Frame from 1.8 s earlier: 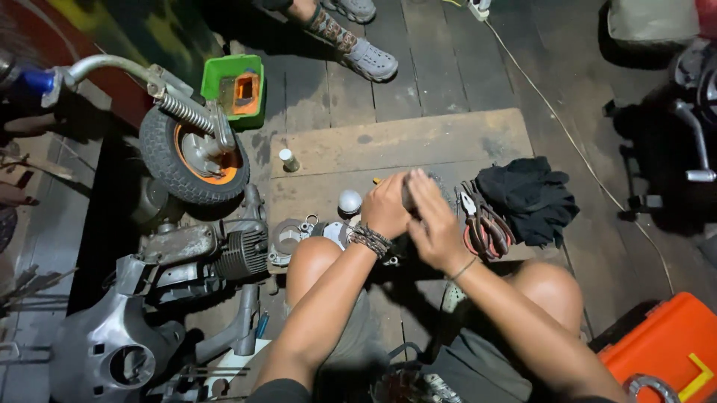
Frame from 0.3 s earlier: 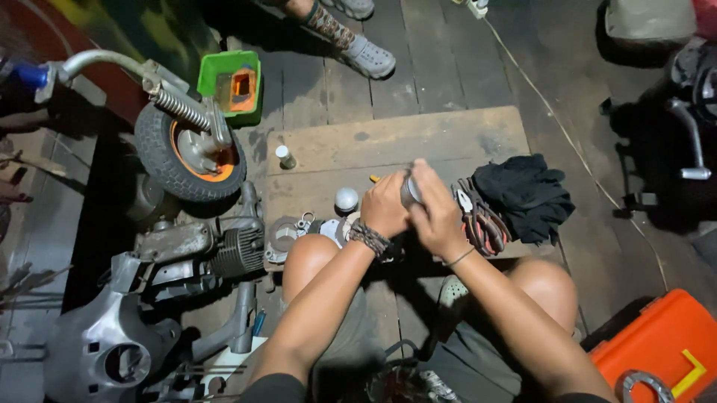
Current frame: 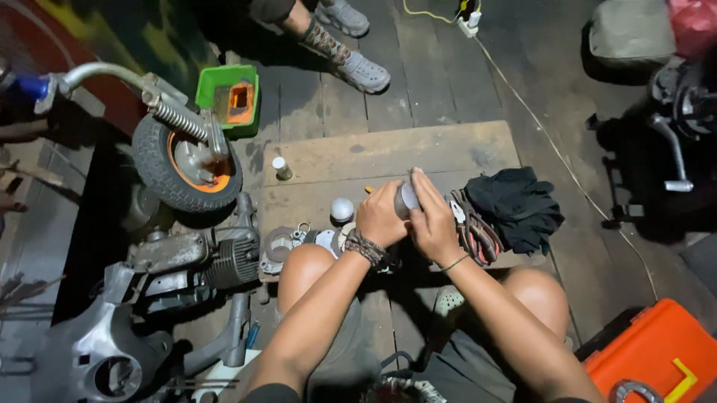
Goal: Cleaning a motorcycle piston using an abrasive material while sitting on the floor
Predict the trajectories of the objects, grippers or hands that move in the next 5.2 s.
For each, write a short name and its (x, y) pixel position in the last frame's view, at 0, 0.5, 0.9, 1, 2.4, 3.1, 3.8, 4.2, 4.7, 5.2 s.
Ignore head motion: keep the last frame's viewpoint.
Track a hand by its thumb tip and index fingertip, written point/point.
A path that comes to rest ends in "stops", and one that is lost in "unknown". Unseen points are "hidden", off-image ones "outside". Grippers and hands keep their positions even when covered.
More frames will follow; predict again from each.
grey metal piston: (408, 197) (401, 198) (405, 199) (397, 201) (405, 201) (398, 199) (401, 193) (392, 192) (399, 199) (408, 204)
small dark piece of sandpaper: (411, 176) hidden hidden hidden (404, 184) (398, 185) (396, 184) (395, 184) (400, 184) (409, 185)
left hand: (414, 215)/(402, 184) (407, 214)/(400, 181) (408, 212)/(403, 184) (407, 205)/(402, 184) (413, 213)/(404, 189) (411, 210)/(398, 181) (408, 209)/(394, 181) (396, 206)/(389, 180) (401, 212)/(395, 184) (417, 216)/(405, 191)
right hand: (413, 209)/(411, 176) (399, 221)/(402, 185) (400, 222)/(403, 183) (393, 235)/(394, 190) (402, 218)/(406, 182) (396, 235)/(399, 191) (402, 216)/(408, 179) (385, 243)/(392, 194) (393, 222)/(399, 184) (413, 213)/(408, 178)

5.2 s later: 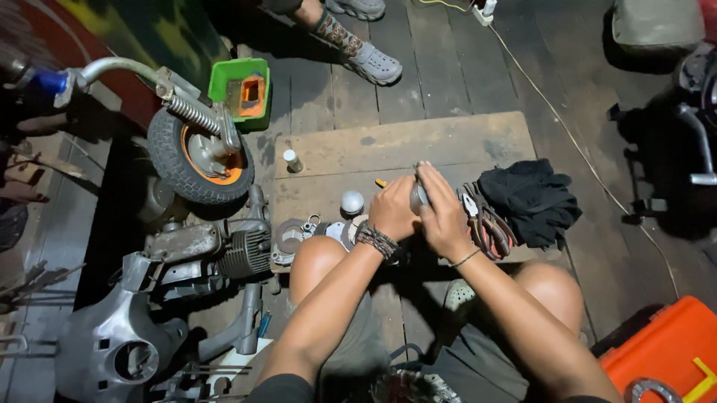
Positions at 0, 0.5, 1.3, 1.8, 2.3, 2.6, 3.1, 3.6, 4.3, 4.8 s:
grey metal piston: (418, 197) (417, 196) (415, 191) (405, 189) (403, 189) (404, 189) (404, 190) (411, 188) (409, 192) (404, 189)
left hand: (427, 209)/(415, 183) (425, 213)/(417, 180) (414, 198)/(409, 179) (415, 198)/(409, 176) (415, 199)/(410, 184) (414, 199)/(408, 180) (416, 197)/(406, 178) (413, 202)/(407, 176) (415, 196)/(409, 184) (410, 201)/(401, 183)
right hand: (423, 205)/(419, 170) (427, 203)/(421, 171) (411, 207)/(414, 174) (403, 229)/(405, 182) (399, 233)/(402, 184) (407, 228)/(406, 184) (405, 225)/(407, 181) (411, 208)/(414, 172) (405, 214)/(408, 178) (399, 228)/(405, 181)

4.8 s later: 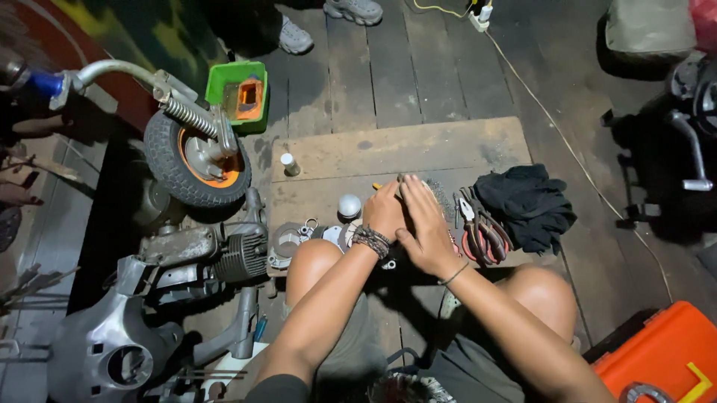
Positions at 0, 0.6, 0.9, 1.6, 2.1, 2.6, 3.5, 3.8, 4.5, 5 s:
small dark piece of sandpaper: (402, 180) (405, 181) (403, 181) (417, 177) (416, 177) (409, 176) stops
right hand: (396, 231)/(402, 184) (396, 225)/(405, 183) (394, 224)/(404, 183) (408, 203)/(417, 170) (413, 205)/(418, 171) (404, 214)/(409, 176) stops

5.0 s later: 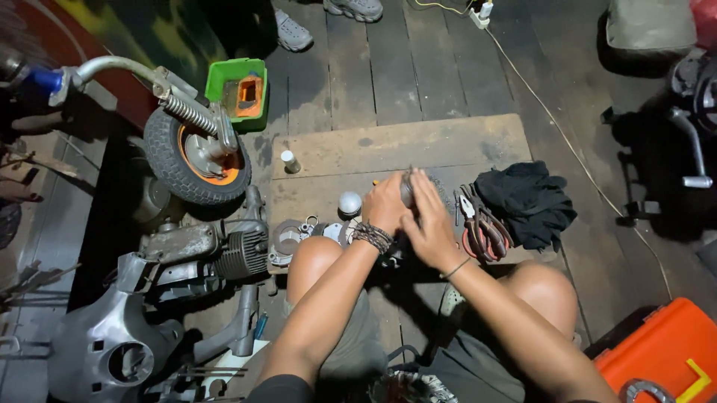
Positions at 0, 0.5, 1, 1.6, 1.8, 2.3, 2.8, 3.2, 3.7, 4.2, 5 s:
right hand: (403, 213)/(410, 176) (405, 210)/(413, 173) (407, 207)/(416, 172) (405, 207)/(414, 173) (402, 212)/(412, 173) (404, 207)/(412, 172) (413, 205)/(418, 173) (402, 212)/(409, 176) (415, 200)/(421, 170) (399, 223)/(408, 180) (403, 206)/(414, 171)

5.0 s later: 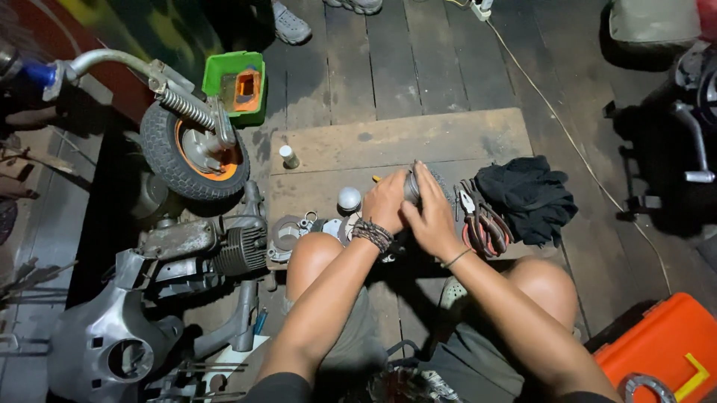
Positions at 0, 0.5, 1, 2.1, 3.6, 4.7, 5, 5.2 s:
right hand: (404, 203)/(415, 168) (393, 222)/(407, 178) (404, 202)/(415, 167) (400, 208)/(414, 170) (410, 203)/(417, 165) (408, 205)/(414, 168) (409, 209)/(414, 169) (400, 218)/(407, 176)

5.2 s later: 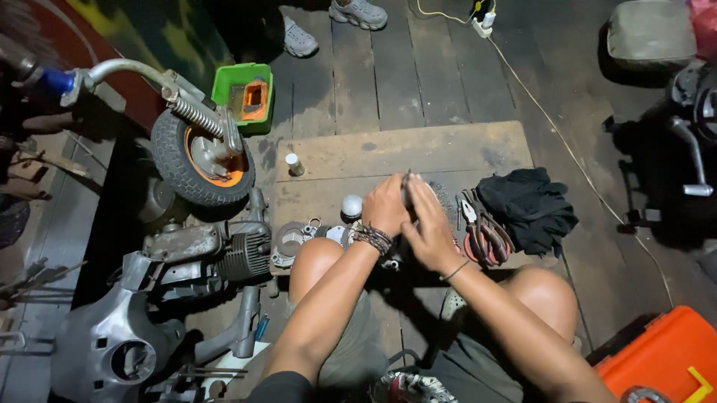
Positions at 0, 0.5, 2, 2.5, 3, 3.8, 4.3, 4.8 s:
small dark piece of sandpaper: (408, 179) (411, 180) (413, 179) (408, 179) (415, 178) (406, 181) (410, 179) (451, 179)
left hand: (401, 202)/(400, 188) (405, 208)/(404, 186) (407, 208)/(406, 186) (404, 208)/(401, 184) (407, 210)/(406, 188) (410, 204)/(402, 184) (405, 204)/(402, 186) (429, 206)/(413, 173)
right hand: (400, 224)/(407, 183) (399, 219)/(408, 182) (408, 211)/(415, 175) (399, 217)/(406, 179) (406, 209)/(415, 175) (396, 227)/(405, 185) (401, 215)/(410, 178) (452, 186)/(451, 169)

